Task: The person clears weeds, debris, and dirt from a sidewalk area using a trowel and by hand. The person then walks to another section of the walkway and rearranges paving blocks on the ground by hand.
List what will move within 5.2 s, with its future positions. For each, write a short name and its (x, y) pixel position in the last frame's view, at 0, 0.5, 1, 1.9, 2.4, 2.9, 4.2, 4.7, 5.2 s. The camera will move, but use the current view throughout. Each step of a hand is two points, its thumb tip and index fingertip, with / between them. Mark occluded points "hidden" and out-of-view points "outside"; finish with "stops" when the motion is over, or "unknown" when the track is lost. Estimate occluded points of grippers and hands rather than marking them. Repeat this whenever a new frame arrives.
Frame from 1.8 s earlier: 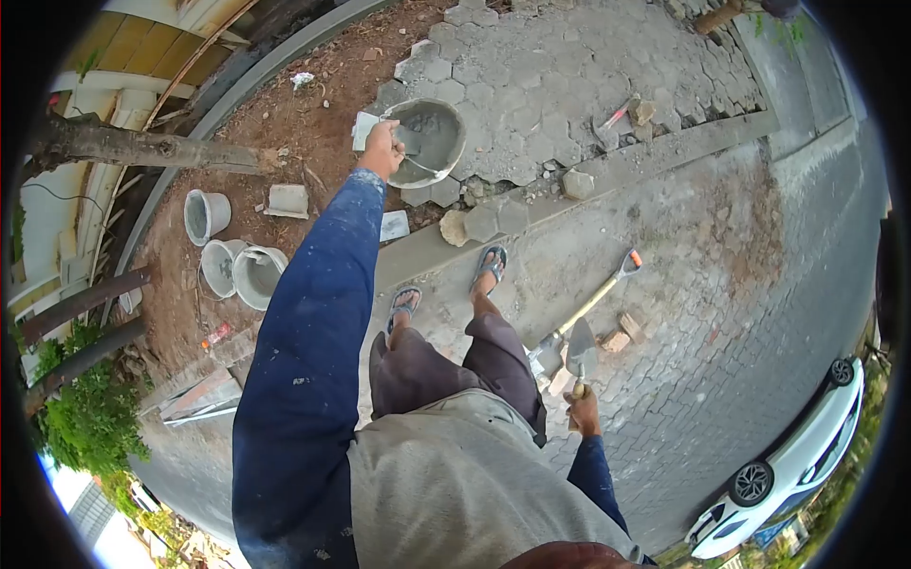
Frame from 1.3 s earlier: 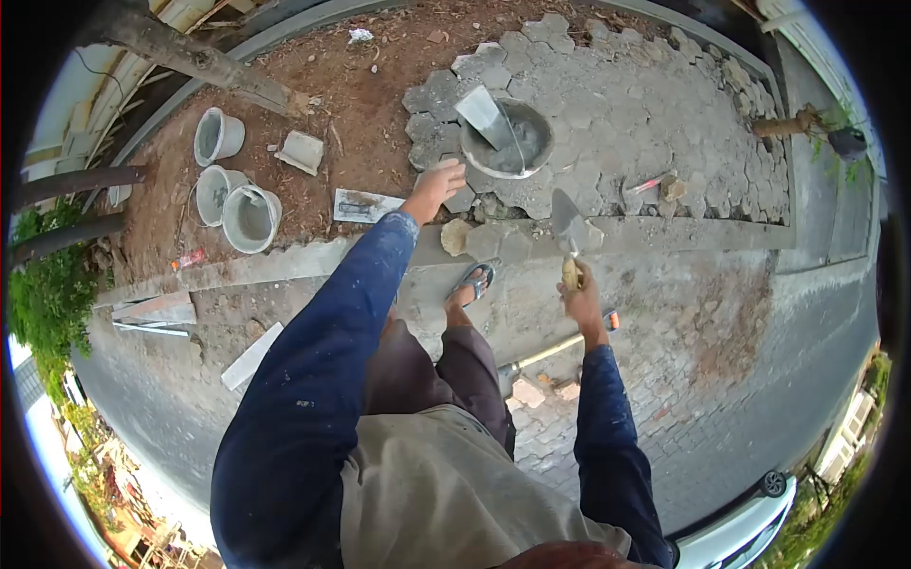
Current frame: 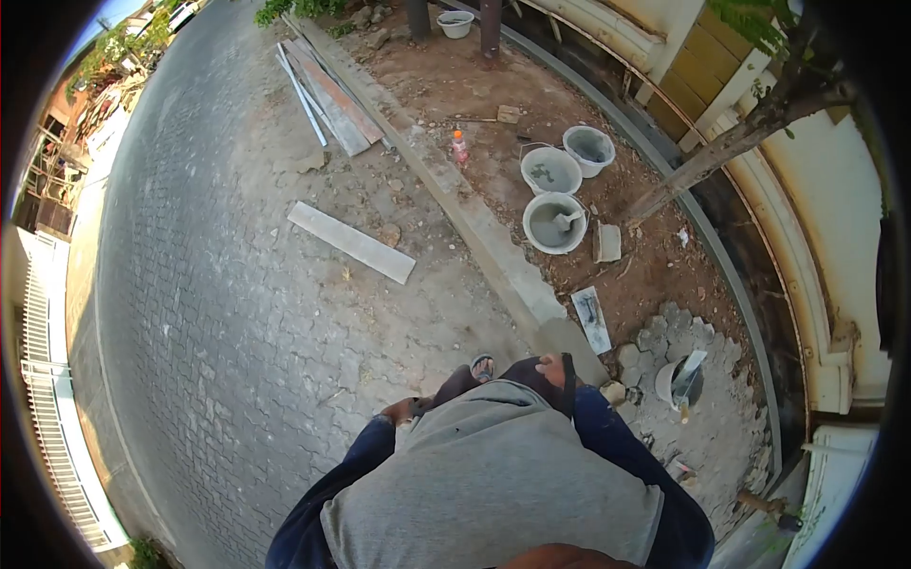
left hand: (428, 414)/(435, 402) (405, 372)/(409, 366) (341, 257)/(340, 261) (259, 91)/(258, 95) (315, 43)/(310, 47) (372, 32)/(374, 33) (396, 41)/(401, 35) (401, 33)/(412, 24) (388, 36)/(399, 25)
right hand: (537, 368)/(541, 360) (540, 299)/(538, 303) (448, 151)/(451, 150) (392, 119)/(395, 119) (374, 64)/(380, 66) (379, 75)/(382, 77) (377, 68)/(378, 68) (379, 64)/(380, 65) (381, 57)/(383, 59)

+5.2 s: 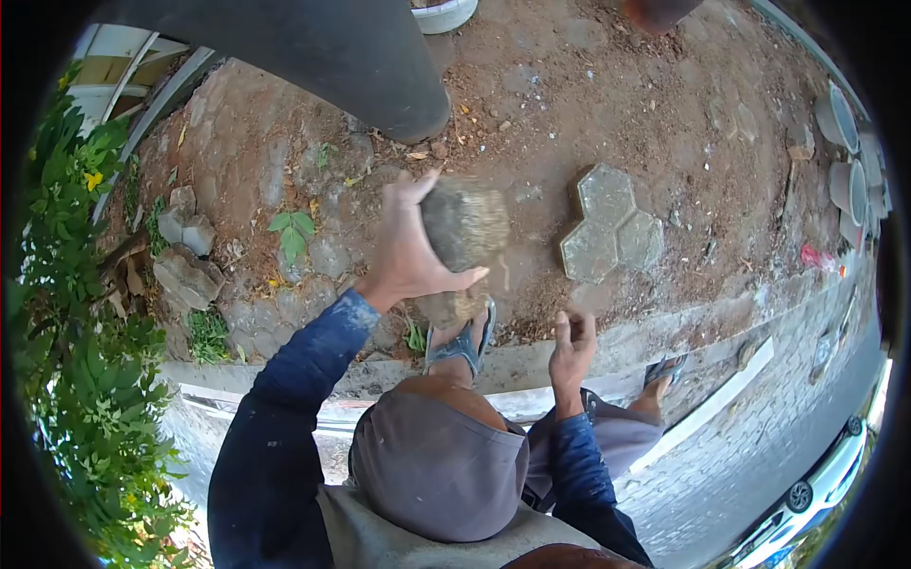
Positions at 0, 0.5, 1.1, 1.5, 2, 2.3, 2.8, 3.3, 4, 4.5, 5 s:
three-hexagon paving block: (461, 242) (615, 237) (581, 201) stops
three-hexagon paving block: (185, 276) (185, 276) (185, 276) (190, 281) (281, 285) (405, 277) (619, 207) stops
three-hexagon paving block: hidden hidden hidden hidden (190, 271) (190, 271) (190, 271) (178, 268) (189, 265) (296, 239) (445, 262)
left hand: (476, 265)/(433, 176) (616, 222)/(609, 154) (177, 287)/(201, 291) (190, 297)/(212, 287) (256, 301)/(276, 303) (346, 284)/(369, 291) (575, 260)/(529, 214) (209, 251)/(175, 273) (194, 261)/(171, 245) (336, 260)/(346, 246) (210, 201)/(179, 233)
right hand: (564, 317)/(567, 309) (638, 257)/(655, 232) (629, 238)/(659, 233) (625, 233)/(656, 233) (599, 234)/(644, 225) (530, 239)/(532, 217) (693, 241)/(673, 202) (668, 210)/(676, 193) (690, 211)/(697, 208) stops

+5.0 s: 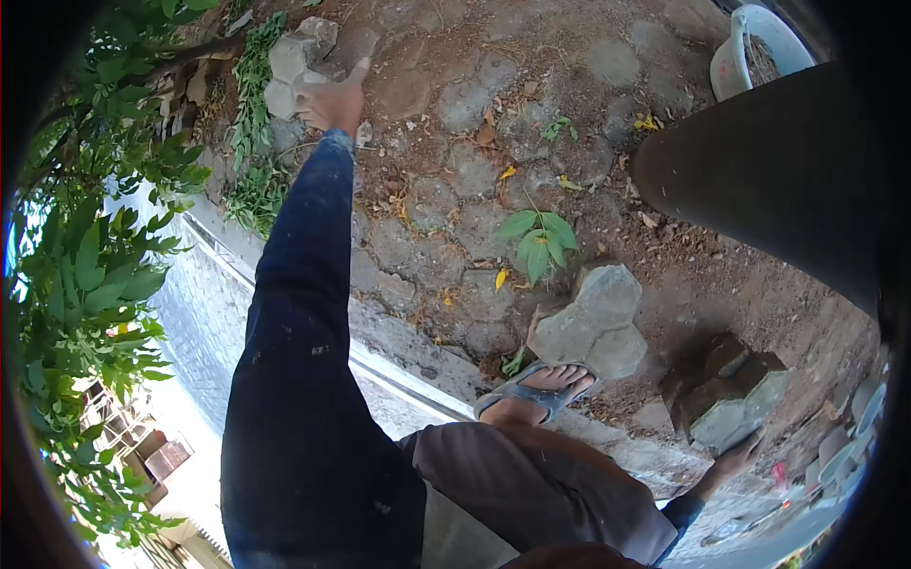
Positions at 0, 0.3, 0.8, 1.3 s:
light gray three-hexagon paving block: (295, 75) (296, 74) (382, 156) (596, 342)
left hand: (375, 68)/(303, 79) (338, 61)/(282, 102) (395, 196)/(349, 162) (546, 388)/(544, 326)

